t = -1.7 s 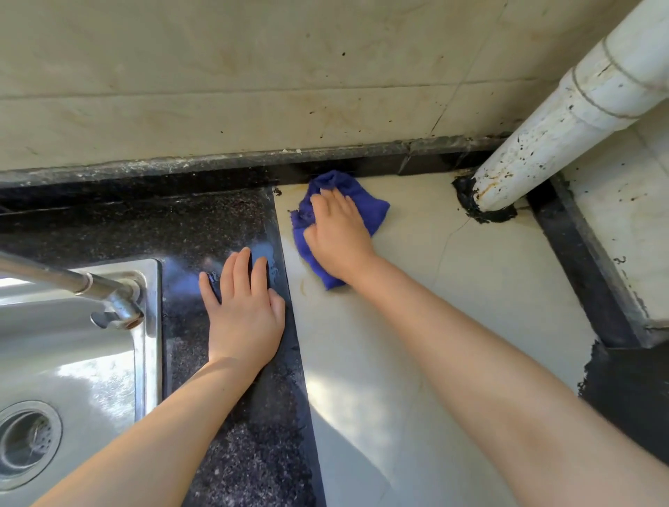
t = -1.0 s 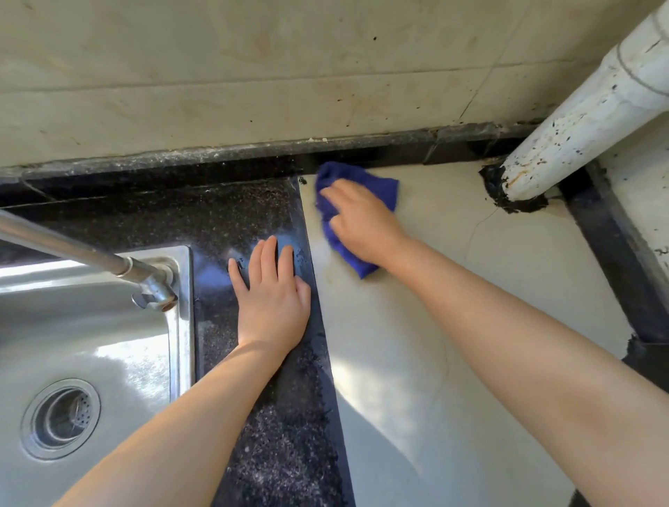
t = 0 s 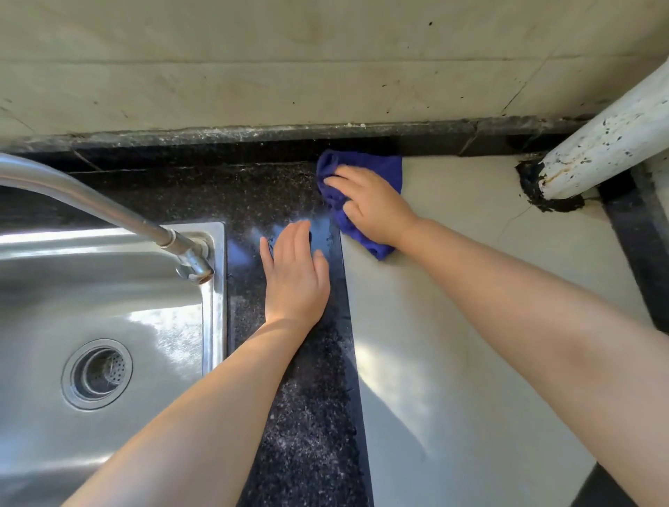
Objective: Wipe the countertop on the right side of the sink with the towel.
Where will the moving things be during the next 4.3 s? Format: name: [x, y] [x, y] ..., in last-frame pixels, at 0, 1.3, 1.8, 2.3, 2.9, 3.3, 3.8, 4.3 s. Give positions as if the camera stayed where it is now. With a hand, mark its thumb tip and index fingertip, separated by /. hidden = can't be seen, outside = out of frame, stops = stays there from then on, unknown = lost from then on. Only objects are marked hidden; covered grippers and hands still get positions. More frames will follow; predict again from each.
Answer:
blue towel: [361, 199] [476, 219] [473, 377] [501, 484] [647, 460] outside outside outside
left hand: [312, 250]/[305, 222] [322, 253]/[310, 237] [397, 306]/[395, 277] [503, 359]/[504, 329] [583, 420]/[566, 383] [571, 406]/[580, 376] [598, 442]/[606, 412] [620, 452]/[620, 414]
right hand: [354, 207]/[336, 192] [458, 223]/[449, 192] [473, 404]/[436, 371] outside/[463, 473] [618, 444]/[623, 407] outside outside outside

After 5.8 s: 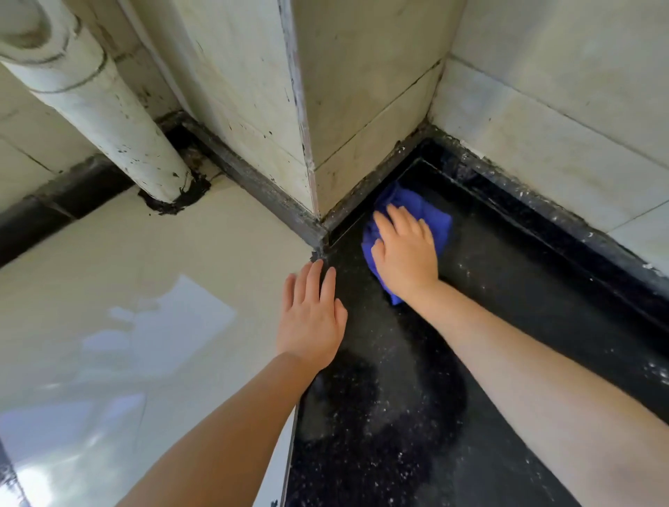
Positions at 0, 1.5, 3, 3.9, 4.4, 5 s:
blue towel: [405, 236] [411, 460] [536, 371] [566, 359] outside outside
left hand: [338, 297]/[327, 275] [336, 307]/[339, 275] [403, 414]/[391, 380] outside/[320, 485] outside/[296, 483] outside/[298, 476]
right hand: [378, 241]/[380, 215] outside/[376, 465] [535, 413]/[513, 365] [524, 361]/[540, 331] outside outside

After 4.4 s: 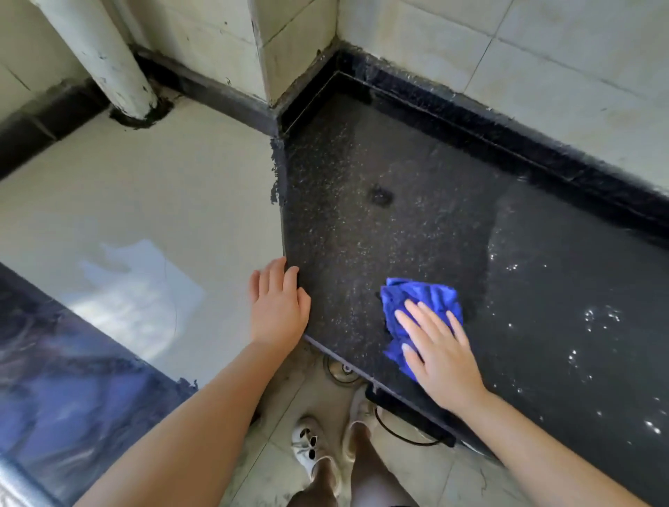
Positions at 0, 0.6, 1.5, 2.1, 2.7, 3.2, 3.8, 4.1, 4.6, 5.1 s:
blue towel: [422, 322] [420, 377] [501, 321] [510, 315] [504, 231] [506, 189] [594, 220] [534, 202] [573, 272] [651, 265]
left hand: [298, 286]/[292, 279] [296, 288]/[292, 268] [438, 252]/[435, 227] [436, 251]/[429, 224] [437, 250]/[427, 226] [474, 210]/[461, 188] [478, 218]/[463, 198] [475, 218]/[461, 198] [478, 217]/[464, 198] [523, 287]/[528, 264]
right hand: [405, 344]/[401, 317] [419, 416]/[402, 383] [497, 343]/[482, 317] [501, 342]/[482, 313] [486, 245]/[477, 227] [491, 193]/[486, 175] [571, 212]/[583, 199] [524, 205]/[523, 187] [556, 282]/[546, 266] [626, 265]/[630, 248]

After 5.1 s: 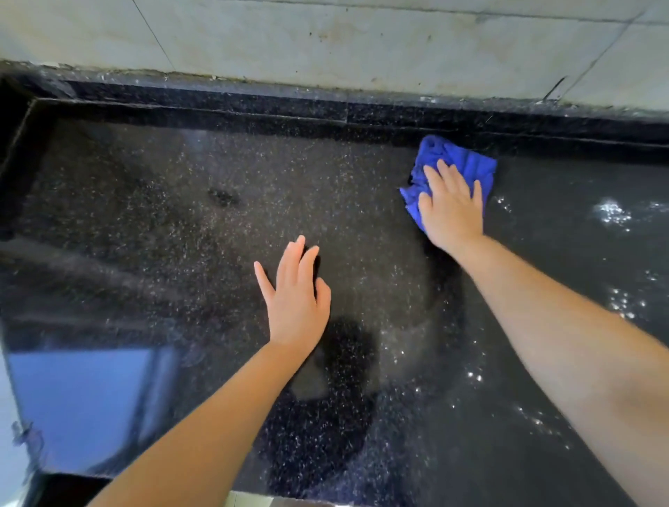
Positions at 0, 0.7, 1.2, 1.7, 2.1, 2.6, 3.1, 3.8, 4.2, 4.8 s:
blue towel: [450, 184] [496, 180] [469, 223] [419, 364] [504, 305] [402, 445] [338, 461] [544, 266] [564, 463] [594, 385]
left hand: [314, 279]/[313, 250] [316, 279]/[311, 256] [317, 279]/[311, 256] [318, 279]/[312, 253] [295, 366]/[296, 338] [242, 405]/[242, 375] [283, 414]/[287, 386] [448, 350]/[443, 325] [447, 351]/[437, 329] [532, 287]/[522, 262]
right hand: [425, 196]/[429, 172] [469, 192]/[473, 168] [462, 243]/[449, 217] [408, 401]/[392, 365] [470, 320]/[475, 289] [387, 481]/[382, 434] [320, 506]/[319, 453] [517, 278]/[515, 243] outside/[540, 482] [581, 422]/[554, 378]

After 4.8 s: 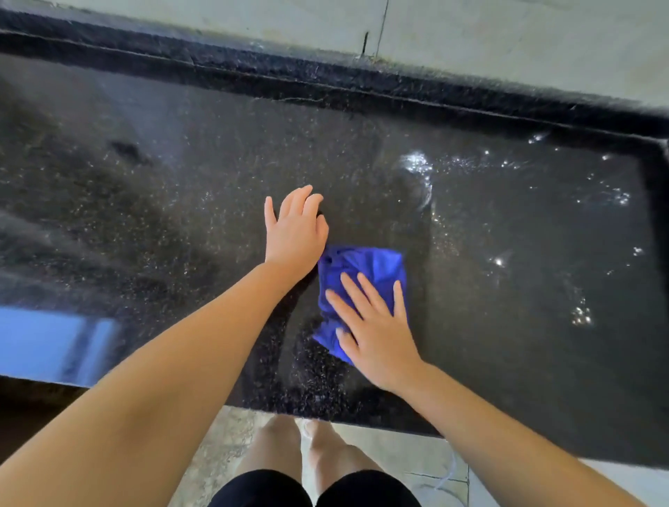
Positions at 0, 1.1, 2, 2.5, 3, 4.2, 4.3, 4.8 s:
blue towel: [361, 300] [400, 123] [493, 146] [417, 255] [417, 254] [528, 164] [544, 153] [450, 351]
left hand: [316, 212]/[316, 193] [318, 202]/[314, 185] [322, 195]/[316, 171] [321, 196]/[317, 170] [318, 195]/[312, 173] [392, 235]/[381, 212] [390, 234]/[380, 211] [377, 293]/[380, 269]
right hand: [340, 329]/[332, 295] [385, 127]/[385, 107] [469, 151]/[483, 134] [396, 275]/[397, 250] [407, 285]/[391, 258] [515, 184]/[508, 160] [526, 169]/[526, 147] [458, 388]/[435, 354]

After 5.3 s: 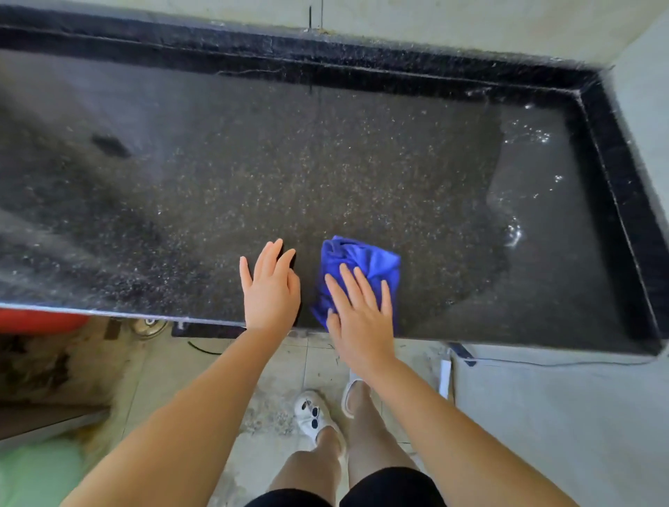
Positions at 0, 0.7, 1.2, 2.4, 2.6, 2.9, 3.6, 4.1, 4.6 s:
blue towel: [356, 282] [344, 293] [529, 294] [582, 182] [579, 271] [550, 181] [520, 200] [549, 203] [564, 126]
left hand: [285, 267]/[287, 247] [277, 266]/[283, 248] [317, 263]/[324, 238] [447, 194]/[442, 177] [448, 193]/[442, 177] [449, 192]/[443, 175] [448, 193]/[442, 176] [455, 172]/[452, 160] [456, 135]/[451, 120]
right hand: [335, 311]/[332, 283] [319, 321]/[318, 294] [492, 289]/[512, 266] [565, 189]/[567, 170] [551, 285]/[549, 264] [526, 192]/[529, 172] [488, 213]/[496, 191] [521, 211]/[531, 187] [544, 122]/[568, 112]

